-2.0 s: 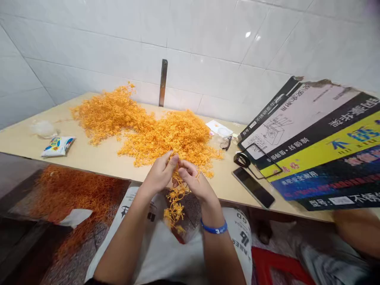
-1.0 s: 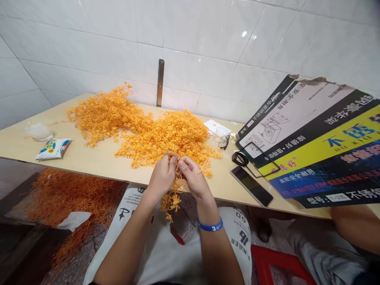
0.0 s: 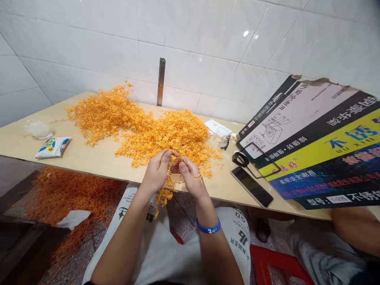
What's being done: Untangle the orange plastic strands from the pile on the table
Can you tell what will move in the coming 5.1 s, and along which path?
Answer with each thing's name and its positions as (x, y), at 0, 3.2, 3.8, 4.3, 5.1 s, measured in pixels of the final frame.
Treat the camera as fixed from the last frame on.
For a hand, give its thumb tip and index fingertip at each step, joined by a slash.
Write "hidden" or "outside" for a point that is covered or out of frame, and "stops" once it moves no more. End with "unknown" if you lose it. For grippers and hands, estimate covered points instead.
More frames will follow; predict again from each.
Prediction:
orange plastic branched strand: (167, 184) (197, 200) (197, 200) (197, 199) (190, 194)
left hand: (171, 151)/(176, 159) (191, 169)/(194, 156) (185, 159)/(190, 160) (187, 162)/(191, 159) (184, 162)/(189, 151)

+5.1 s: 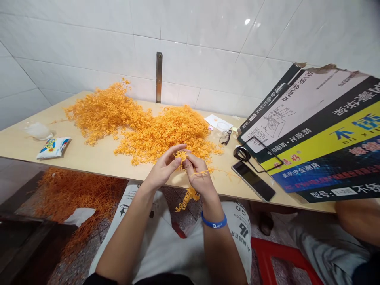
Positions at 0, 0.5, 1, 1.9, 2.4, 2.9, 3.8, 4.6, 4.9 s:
orange plastic branched strand: (189, 191) (187, 193) (190, 196) (184, 193) (177, 192) (185, 192) (180, 195) (183, 194) (182, 187)
left hand: (182, 158)/(188, 147) (181, 155)/(186, 148) (184, 167)/(194, 162) (175, 149)/(177, 159) (159, 136)/(162, 144) (176, 148)/(179, 154) (153, 135)/(153, 131) (144, 134)/(139, 127) (175, 160)/(178, 160)
right hand: (181, 158)/(182, 169) (179, 162)/(180, 172) (177, 166)/(179, 178) (173, 162)/(177, 176) (165, 161)/(169, 173) (173, 159)/(170, 174) (177, 166)/(178, 176) (191, 152)/(188, 162) (199, 148)/(194, 153)

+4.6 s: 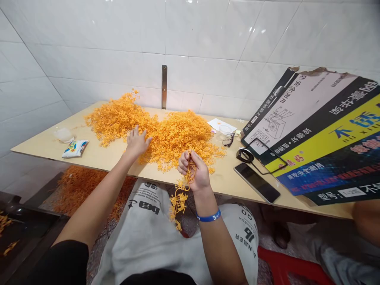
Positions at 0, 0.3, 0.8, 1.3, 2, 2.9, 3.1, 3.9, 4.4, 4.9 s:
orange plastic branched strand: (182, 188) (182, 182) (183, 164) (178, 181) (189, 202) (195, 195) (181, 179) (171, 169) (190, 160) (183, 160)
left hand: (150, 137)/(146, 131) (176, 158)/(179, 159) (170, 158)/(168, 167) (176, 173)/(171, 176) (183, 171)/(179, 182) (154, 140)/(155, 137) (177, 159)/(182, 164) (166, 150)/(167, 159) (151, 140)/(148, 133) (189, 160)/(181, 151)
right hand: (190, 151)/(187, 160) (197, 148)/(193, 151) (201, 148)/(199, 151) (173, 166)/(176, 171) (185, 157)/(186, 163) (204, 148)/(205, 152) (200, 149)/(199, 154) (173, 169)/(176, 179) (184, 153)/(184, 162) (185, 155)/(181, 160)

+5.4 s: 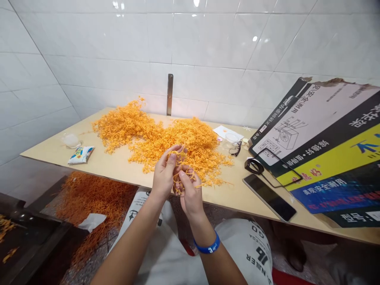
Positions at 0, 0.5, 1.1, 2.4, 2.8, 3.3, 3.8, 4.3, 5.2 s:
orange plastic branched strand: (181, 170) (182, 174) (193, 184) (181, 183) (193, 179) (190, 176) (184, 170) (184, 181) (188, 186)
left hand: (175, 153)/(180, 147) (179, 160)/(185, 164) (154, 144)/(159, 146) (159, 142)/(163, 146) (158, 144)/(153, 137) (176, 154)/(190, 146) (179, 148)/(188, 149) (190, 165)/(197, 162) (167, 146)/(168, 145)
right hand: (182, 170)/(181, 171) (178, 170)/(179, 184) (193, 170)/(194, 186) (182, 176)/(182, 189) (193, 166)/(195, 180) (193, 167)/(193, 182) (188, 181)/(179, 177) (184, 173)/(182, 184) unknown

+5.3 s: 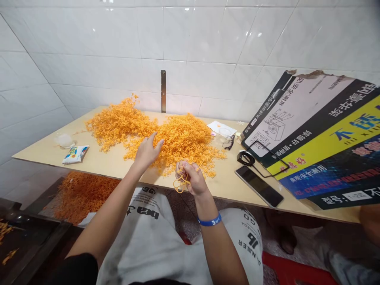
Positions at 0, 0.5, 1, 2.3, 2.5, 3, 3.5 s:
orange plastic branched strand: (181, 179) (180, 175) (177, 179) (172, 162) (158, 163) (61, 225) hidden
left hand: (162, 140)/(158, 135) (180, 159)/(187, 157) (179, 156)/(176, 156) (155, 147)/(164, 151) (143, 150)/(151, 161) (88, 190)/(81, 197) unknown
right hand: (181, 162)/(184, 174) (173, 167)/(178, 173) (173, 165)/(176, 179) (187, 157)/(181, 150) (184, 168)/(178, 154) (170, 185)/(160, 174) (134, 125)/(135, 120)

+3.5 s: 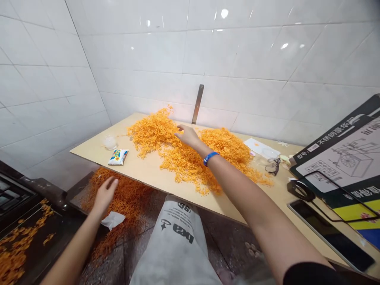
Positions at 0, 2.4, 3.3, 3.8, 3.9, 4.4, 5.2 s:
orange plastic branched strand: hidden hidden (333, 255) (318, 241) (313, 238) (272, 220) (280, 269)

